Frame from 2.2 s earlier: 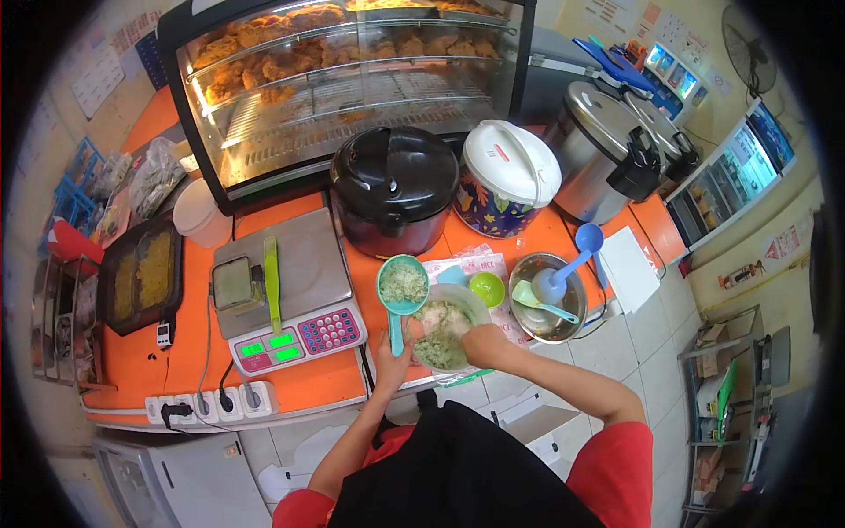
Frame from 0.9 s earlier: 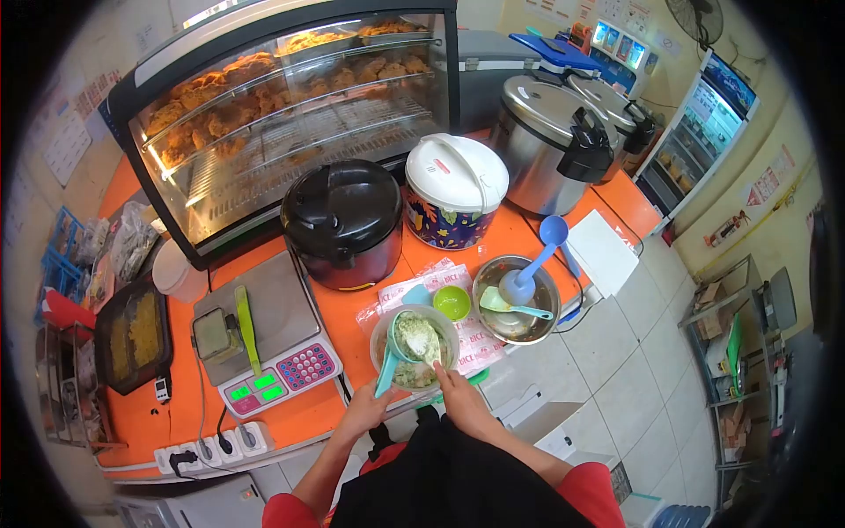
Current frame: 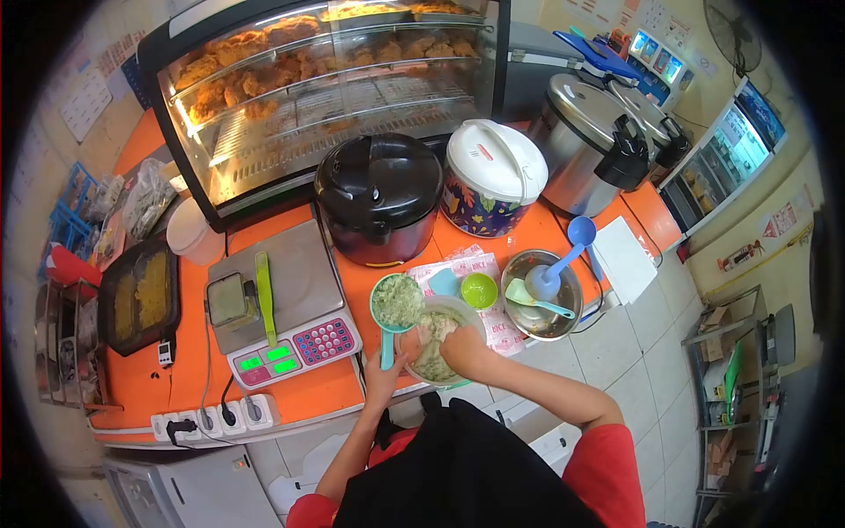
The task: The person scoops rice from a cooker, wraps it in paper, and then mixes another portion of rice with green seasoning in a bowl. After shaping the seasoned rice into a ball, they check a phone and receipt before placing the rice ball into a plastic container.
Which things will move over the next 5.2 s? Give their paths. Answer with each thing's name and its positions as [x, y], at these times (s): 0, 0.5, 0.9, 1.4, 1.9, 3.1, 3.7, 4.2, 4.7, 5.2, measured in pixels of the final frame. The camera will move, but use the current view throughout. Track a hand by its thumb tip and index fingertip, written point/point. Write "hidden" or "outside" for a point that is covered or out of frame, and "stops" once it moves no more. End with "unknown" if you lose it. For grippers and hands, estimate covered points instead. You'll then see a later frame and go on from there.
teal plastic scoop: [396, 306] [404, 303] [397, 313] [436, 338] [437, 342] [398, 309] [400, 309] [387, 307] [391, 305] [396, 304]
white rice spoon: [438, 330] [445, 348] [464, 352] [457, 342] [467, 347] hidden hidden [426, 337] [465, 342] [433, 342]
left hand: [403, 352]/[397, 354] [407, 351]/[402, 347] [393, 365]/[385, 366] [421, 390]/[415, 383] [417, 391]/[413, 382] [407, 354]/[402, 352] stops
right hand: [450, 348]/[451, 348] [444, 340]/[444, 349] [474, 354]/[464, 361] [468, 377]/[471, 355] [486, 381]/[484, 356] [466, 356]/[469, 358] [461, 364]/[466, 365] [445, 345]/[449, 344] [480, 328]/[488, 331] [447, 330]/[455, 339]

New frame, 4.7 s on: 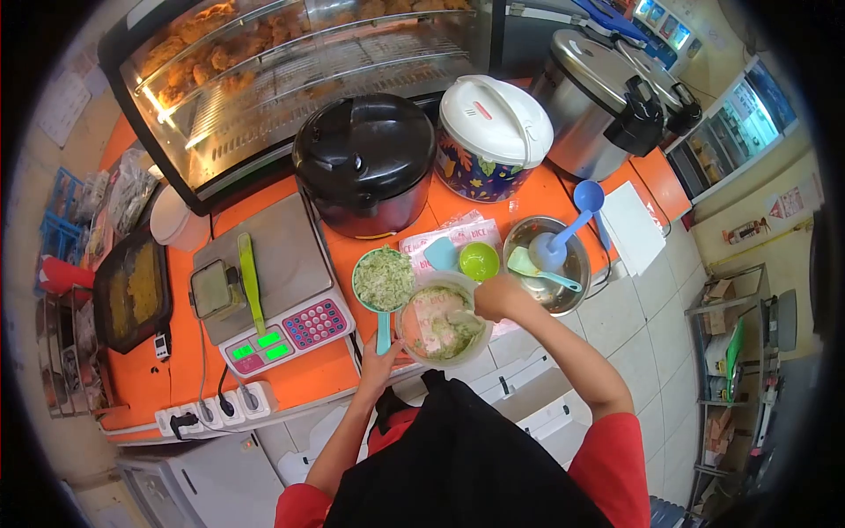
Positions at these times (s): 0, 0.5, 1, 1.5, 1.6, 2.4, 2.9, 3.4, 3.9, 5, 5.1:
teal plastic scoop: [383, 284] [386, 282] [408, 302] [377, 302] [380, 299] [652, 260] [629, 232] [631, 230] [645, 212] [423, 324] [423, 324]
white rice spoon: [465, 318] [431, 318] [442, 299] [458, 319] [445, 316] [447, 325] [447, 325] [447, 325] [447, 325] hidden hidden
green seasoned rice ball: hidden hidden [408, 298] [380, 298] [387, 294] [652, 253] [645, 243] [639, 235] [633, 227] stops
left hand: [400, 337]/[397, 334] [400, 337]/[397, 333] [407, 366]/[399, 370] [391, 373]/[383, 375] [404, 374]/[396, 374] [639, 298]/[633, 299] [635, 252]/[621, 224] [635, 251]/[623, 226] [637, 261]/[635, 251] [633, 246]/[632, 246] [635, 246]/[633, 245]
right hand: [480, 306]/[489, 309] [445, 308]/[453, 317] [480, 344]/[472, 318] [470, 354]/[473, 329] [475, 347]/[481, 320] [665, 263]/[658, 269] [645, 234]/[649, 226] [648, 230]/[649, 222] [659, 214]/[654, 206] [661, 245]/[664, 228] [660, 240]/[662, 225]

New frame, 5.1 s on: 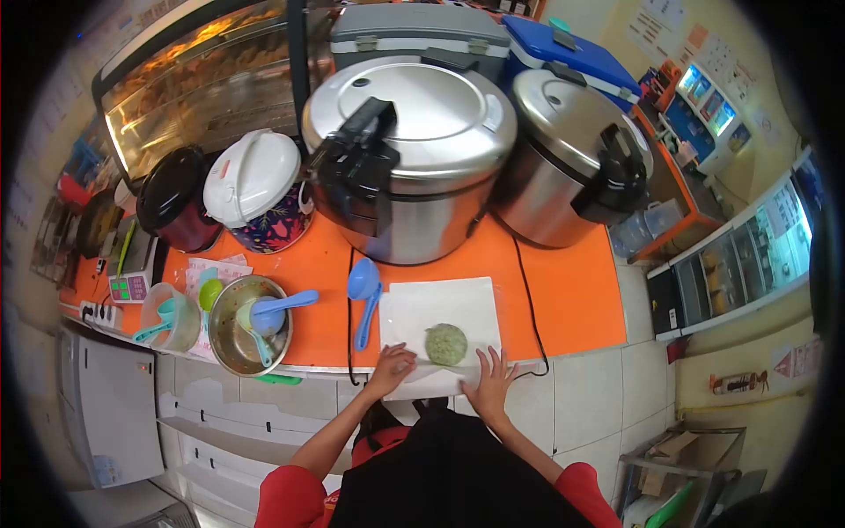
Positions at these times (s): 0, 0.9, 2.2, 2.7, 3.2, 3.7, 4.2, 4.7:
white wrapping paper: [440, 330] [438, 332] [445, 334] [442, 334] [441, 319] [449, 332] [639, 383] [645, 364]
left hand: [415, 367]/[413, 364] [404, 354]/[390, 349] [422, 344]/[432, 334] [420, 349]/[424, 340] [425, 311]/[436, 287] [464, 342]/[455, 308] [654, 392]/[651, 362] [648, 308]/[635, 294]
right hand: [468, 377]/[481, 357] [478, 340]/[483, 329] [478, 342]/[475, 340] [473, 348]/[477, 337] [468, 313]/[464, 290] [470, 344]/[477, 313] [663, 380]/[661, 366] [658, 350]/[653, 349]

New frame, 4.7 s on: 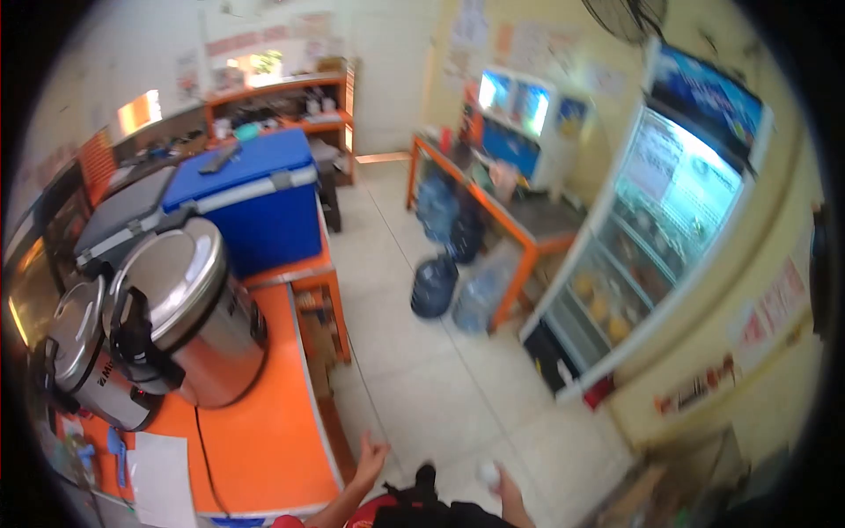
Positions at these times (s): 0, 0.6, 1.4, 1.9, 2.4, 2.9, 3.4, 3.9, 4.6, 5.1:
white wrapping paper: [490, 475] [426, 308] [380, 183] [294, 148] [246, 150] [199, 147] [179, 150] [173, 160] [181, 151] [204, 133]
left hand: [388, 444]/[368, 428] [417, 270]/[408, 266] [309, 207]/[321, 211] [297, 179]/[301, 189] [245, 148]/[243, 153] [197, 145]/[196, 150] [176, 147]/[177, 153] [169, 156]/[171, 163] [180, 147]/[182, 154] [201, 130]/[205, 135]
right hand: [494, 459]/[489, 458] [517, 331]/[512, 337] [382, 175]/[376, 181] [293, 143]/[288, 152] [247, 144]/[245, 150] [225, 136]/[224, 138] [225, 130]/[226, 133] [224, 130]/[223, 131] [221, 135]/[221, 138] [211, 128]/[212, 130]

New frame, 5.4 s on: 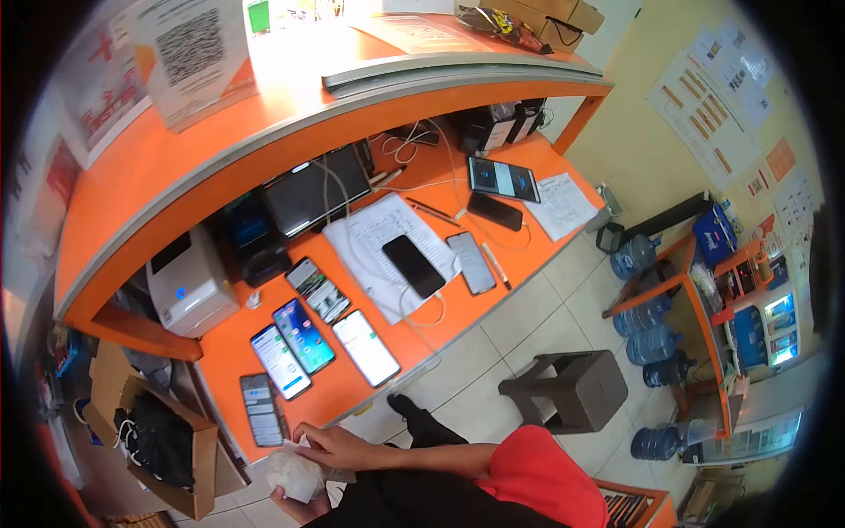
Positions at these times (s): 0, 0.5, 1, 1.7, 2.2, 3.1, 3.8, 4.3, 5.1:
white wrapping paper: [294, 474] [339, 420] [355, 407] [365, 406] [362, 409] [366, 408] [366, 409] [366, 413] [349, 415]
printed receipt: [304, 449] [370, 411] [386, 411] [395, 412] [390, 414] [394, 414] [395, 416] [396, 419] [382, 414]
left hand: [275, 482]/[278, 450] [323, 425]/[320, 398] [337, 408]/[332, 391] [348, 410]/[343, 392] [344, 413]/[341, 395] [347, 411]/[346, 394] [347, 412]/[345, 395] [349, 417]/[346, 400] [328, 424]/[324, 399]
right hand: [299, 450]/[299, 437] [386, 399]/[389, 393] [475, 290]/[505, 279] [486, 298]/[499, 284] [486, 296]/[495, 281] [481, 274]/[480, 259] [484, 302]/[477, 290] [491, 291]/[491, 276] [468, 301]/[467, 292]

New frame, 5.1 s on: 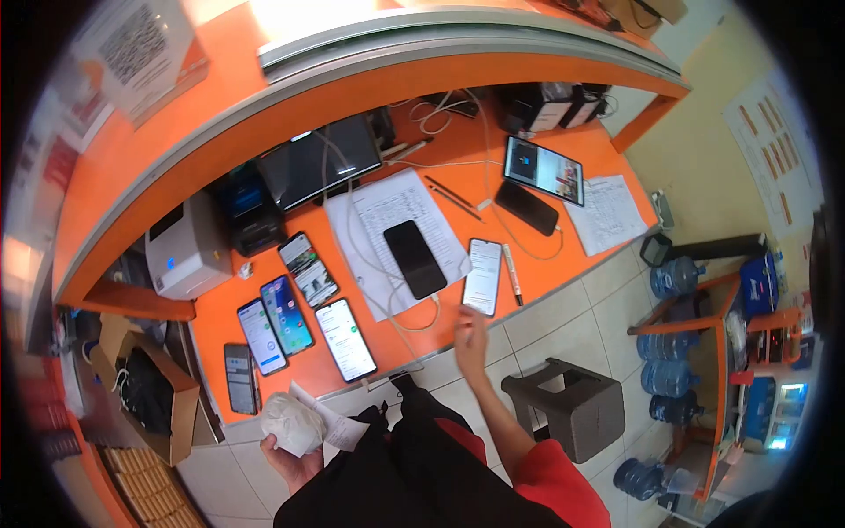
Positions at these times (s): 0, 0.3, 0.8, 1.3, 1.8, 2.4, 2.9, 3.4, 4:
white wrapping paper: [293, 422] [237, 455] outside hidden hidden hidden outside stops
printed receipt: [334, 422] [274, 434] outside outside outside outside hidden hidden hidden
left hand: [267, 430]/[276, 399] [221, 469]/[222, 434] outside unknown
right hand: [459, 320]/[462, 308] [278, 448]/[261, 422] outside outside unknown

